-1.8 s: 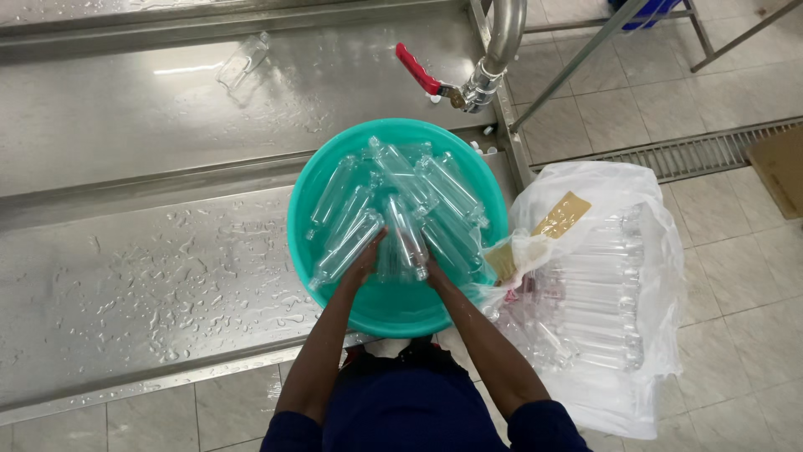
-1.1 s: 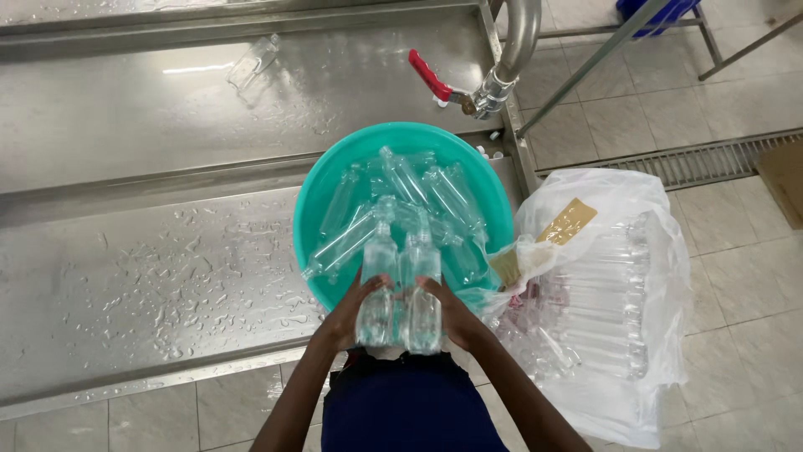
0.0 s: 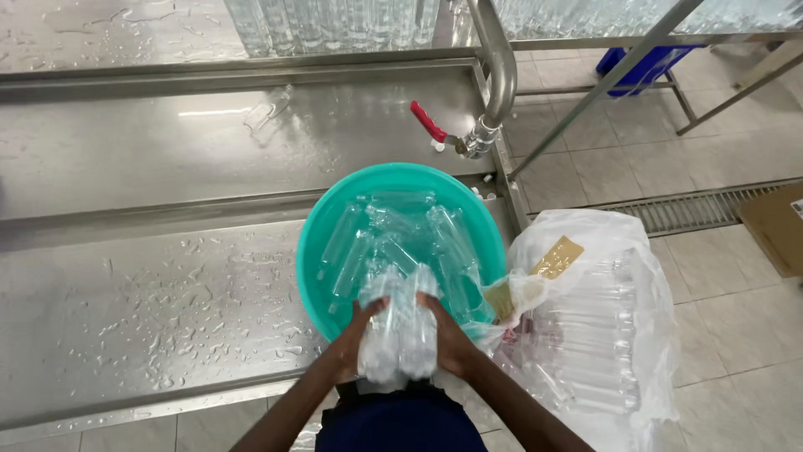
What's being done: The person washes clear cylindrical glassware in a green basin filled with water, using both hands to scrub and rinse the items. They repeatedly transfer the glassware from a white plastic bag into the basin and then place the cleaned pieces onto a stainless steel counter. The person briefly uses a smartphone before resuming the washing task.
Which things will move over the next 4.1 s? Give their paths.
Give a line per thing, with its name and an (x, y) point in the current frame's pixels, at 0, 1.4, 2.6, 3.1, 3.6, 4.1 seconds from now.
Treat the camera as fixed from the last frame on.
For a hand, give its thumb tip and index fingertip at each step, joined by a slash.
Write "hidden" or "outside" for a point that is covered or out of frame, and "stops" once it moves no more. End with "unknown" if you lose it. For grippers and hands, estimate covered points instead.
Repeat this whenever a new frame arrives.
bunch of clear bottles: (398, 326) (398, 323) (406, 334) (434, 350) (443, 362) (429, 356)
left hand: (383, 305)/(381, 300) (386, 295)/(357, 304) (389, 323)/(371, 308) (413, 338)/(412, 325) (413, 351)/(391, 345) (399, 363)/(406, 328)
right hand: (422, 302)/(398, 307) (419, 299)/(398, 300) (443, 318)/(439, 306) (470, 329)/(463, 321) (482, 339)/(472, 328) (465, 330)/(453, 324)

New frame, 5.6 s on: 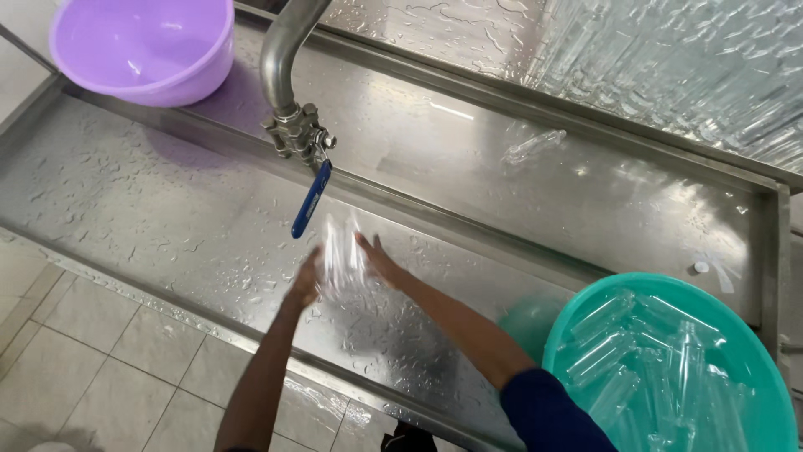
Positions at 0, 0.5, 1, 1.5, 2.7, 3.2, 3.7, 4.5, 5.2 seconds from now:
bunch of clear bottles: hidden hidden hidden hidden (690, 399) (668, 442) outside (629, 423) (653, 448)
left hand: (318, 241)/(319, 244) (353, 288)/(345, 275) (572, 361)/(579, 349) (618, 444)/(590, 389) (675, 444)/(637, 368) (588, 408)/(649, 404) (610, 437)/(569, 400) (630, 403)/(576, 391) (632, 440)/outside
right hand: (347, 226)/(376, 229) (466, 331)/(453, 314) outside (671, 371)/(721, 346) (772, 407)/(720, 375) (708, 433)/(684, 432) (667, 416)/(640, 412) (659, 394)/(617, 380) (659, 400)/(646, 392)

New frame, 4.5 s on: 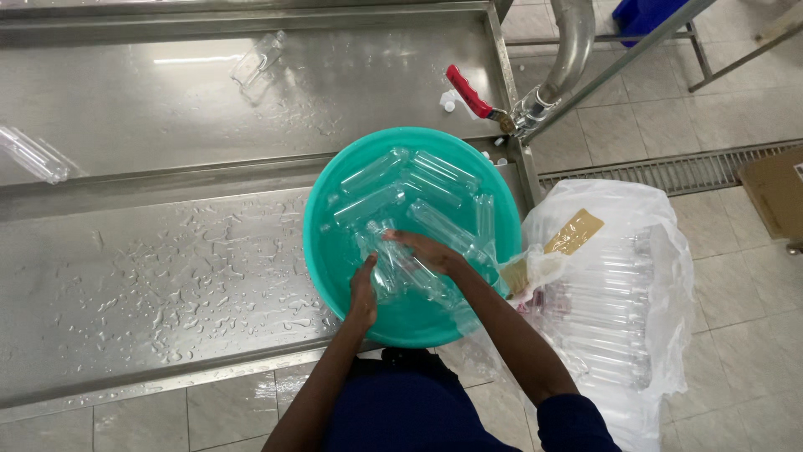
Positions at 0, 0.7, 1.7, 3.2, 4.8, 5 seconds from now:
bunch of clear bottles: (395, 266) (416, 275) (399, 260) (405, 235) (403, 236) (412, 238)
clear plastic bottle: hidden hidden hidden (422, 234) (395, 306) (414, 336)
left hand: (378, 252)/(363, 264) (391, 280)/(416, 292) (383, 238)/(397, 237) (415, 238)/(368, 213) (390, 228)/(399, 222) (391, 245)/(417, 207)
right hand: (390, 233)/(382, 237) (388, 237)/(409, 234) (400, 275)/(424, 238) (405, 235)/(432, 211) (413, 238)/(433, 218) (428, 223)/(434, 217)

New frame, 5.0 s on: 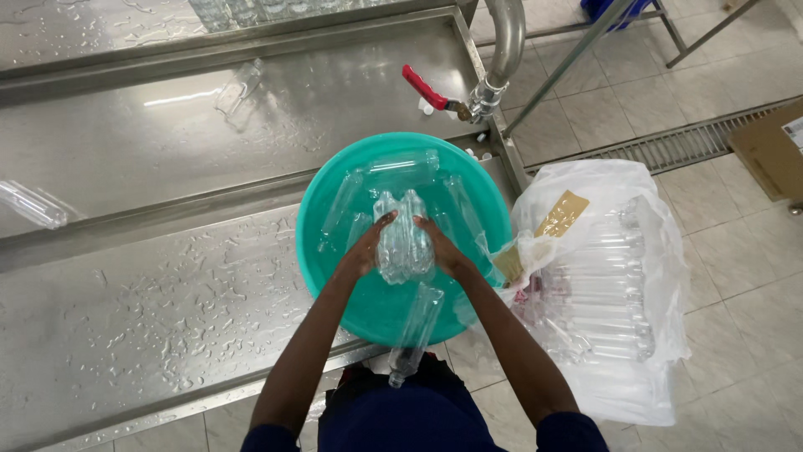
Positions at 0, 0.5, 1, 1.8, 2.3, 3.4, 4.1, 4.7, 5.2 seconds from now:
bunch of clear bottles: (403, 237) (402, 244) (406, 270) (399, 287) (384, 288) (311, 286) outside hidden hidden
left hand: (380, 245)/(404, 208) (395, 220)/(394, 230) (385, 240)/(373, 249) (374, 269)/(359, 272) (348, 273)/(369, 270) (249, 278)/(301, 278) outside (218, 308)/(235, 288) (344, 249)/(326, 219)
right hand: (415, 221)/(423, 216) (431, 236)/(419, 229) (435, 258)/(418, 266) (425, 263)/(413, 259) (412, 274)/(410, 273) (330, 262)/(339, 262) outside (449, 244)/(453, 223) (430, 208)/(428, 157)

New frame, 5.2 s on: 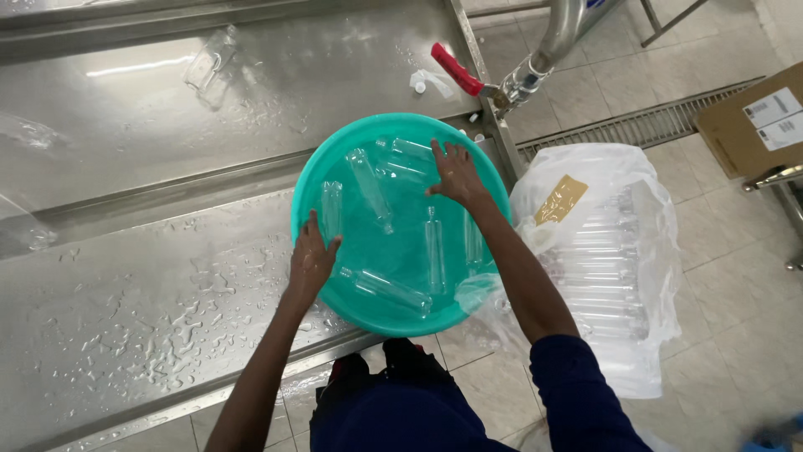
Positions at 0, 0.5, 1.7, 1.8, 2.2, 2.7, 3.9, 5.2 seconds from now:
bunch of clear bottles: (401, 176) (406, 172) (416, 199) (415, 197) (410, 198) (403, 196) (400, 197) (410, 260)
left hand: (339, 243)/(320, 211) (379, 205)/(402, 190) (414, 205)/(380, 203) (410, 206)/(375, 202) (404, 206)/(366, 196) (404, 204)/(366, 185) (405, 206)/(366, 193) (404, 246)/(384, 242)
right hand: (427, 198)/(425, 145) (422, 176)/(442, 154) (404, 212)/(434, 195) (400, 210)/(432, 189) (400, 209)/(430, 183) (399, 207)/(426, 179) (399, 210)/(425, 184) (435, 233)/(416, 240)

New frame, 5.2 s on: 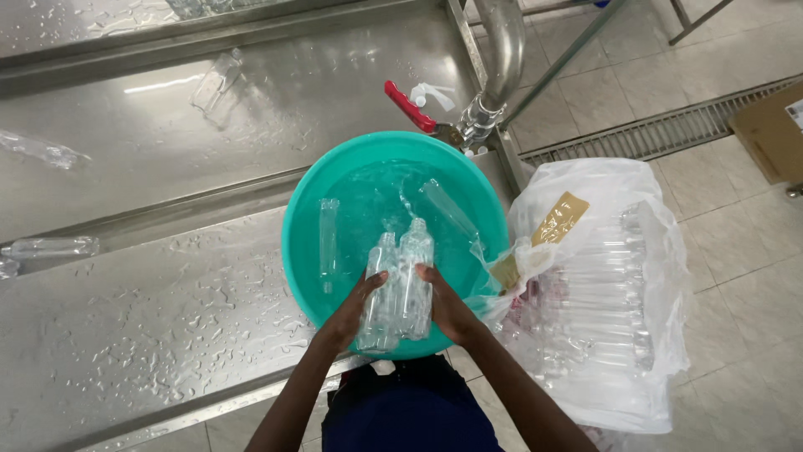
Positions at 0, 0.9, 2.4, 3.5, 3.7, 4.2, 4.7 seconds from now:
bunch of clear bottles: (398, 286) (401, 311) (389, 300) (394, 311) (394, 321) (383, 328) (387, 323)
left hand: (386, 275)/(373, 268) (388, 307)/(364, 280) (342, 281)/(353, 280) (365, 298)/(364, 287) (354, 307)/(363, 287) (355, 314)/(366, 294) (337, 327)/(347, 287)
right hand: (419, 262)/(404, 266) (429, 293)/(422, 288) (421, 271)/(407, 271) (424, 297)/(406, 286) (421, 292)/(398, 286) (410, 301)/(393, 297) (429, 318)/(419, 287)

